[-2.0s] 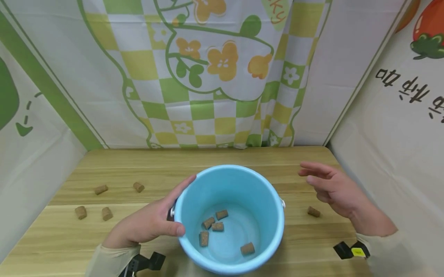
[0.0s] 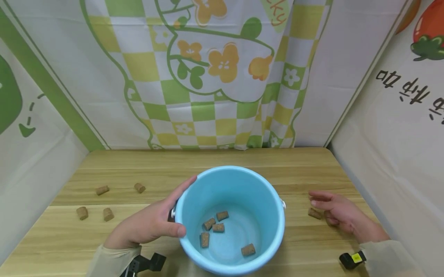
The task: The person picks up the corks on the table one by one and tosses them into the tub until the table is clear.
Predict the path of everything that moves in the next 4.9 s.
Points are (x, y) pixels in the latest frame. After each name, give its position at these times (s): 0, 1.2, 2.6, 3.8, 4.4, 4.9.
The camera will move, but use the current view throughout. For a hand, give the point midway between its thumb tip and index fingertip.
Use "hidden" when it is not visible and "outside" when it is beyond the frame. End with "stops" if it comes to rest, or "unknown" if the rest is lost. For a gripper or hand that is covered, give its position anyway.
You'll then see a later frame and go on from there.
brown cork: (315, 213) (313, 213) (314, 207) (315, 195) (312, 186) (305, 178)
right hand: (302, 195) (299, 205) (303, 202) (305, 189) (303, 180) (297, 173)

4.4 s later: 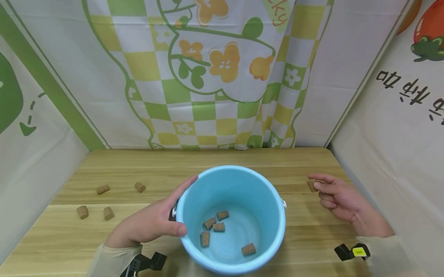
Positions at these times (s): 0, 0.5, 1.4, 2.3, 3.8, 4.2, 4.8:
brown cork: (312, 185) (306, 177) (291, 181) (275, 183) (231, 261) stops
right hand: (304, 180) (297, 173) (282, 177) (268, 179) (268, 171) (268, 178) (260, 193)

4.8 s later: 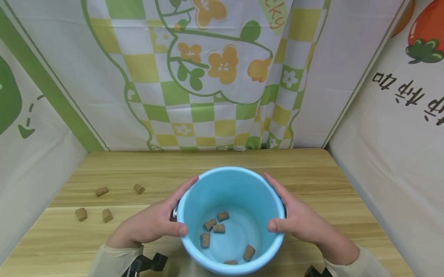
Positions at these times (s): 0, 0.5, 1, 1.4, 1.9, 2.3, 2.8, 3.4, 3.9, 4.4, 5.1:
left hand: (189, 198) (189, 197) (189, 197) (189, 197) (179, 190) (117, 155) (79, 164) (65, 190) (74, 207) (81, 205) (82, 207)
right hand: (259, 194) (261, 197) (265, 199) stops

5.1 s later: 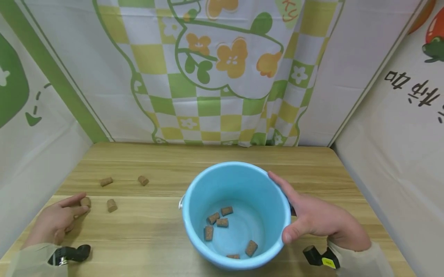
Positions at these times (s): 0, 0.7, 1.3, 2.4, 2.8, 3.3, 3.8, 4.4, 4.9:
brown cork: (85, 202) (83, 185) (110, 169) (180, 182) (208, 195) (227, 201) (234, 203) (240, 244) (240, 244)
left hand: (87, 197) (83, 177) (107, 165) (178, 180) (205, 192) (225, 199) (232, 202) (214, 185) (187, 175)

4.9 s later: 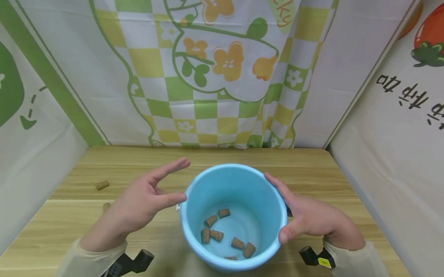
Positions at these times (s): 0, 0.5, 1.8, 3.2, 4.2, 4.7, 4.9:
brown cork: (103, 185) (103, 185) (103, 185) (105, 185) (106, 183) (122, 164) (139, 160)
left hand: (184, 177) (116, 154) (78, 188) (100, 180) (108, 177) (119, 161) (136, 157)

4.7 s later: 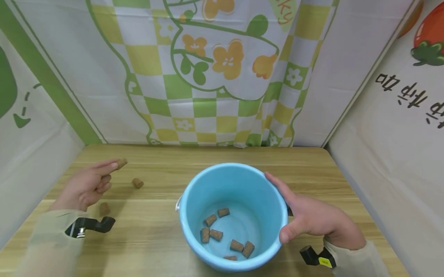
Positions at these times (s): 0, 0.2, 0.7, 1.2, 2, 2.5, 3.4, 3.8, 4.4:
brown cork: (120, 164) (138, 160) (187, 171) (234, 197) (252, 189) (239, 234) stops
left hand: (117, 160) (134, 157) (185, 169) (226, 192) (248, 186) (246, 173) (176, 160) (126, 169) (91, 187)

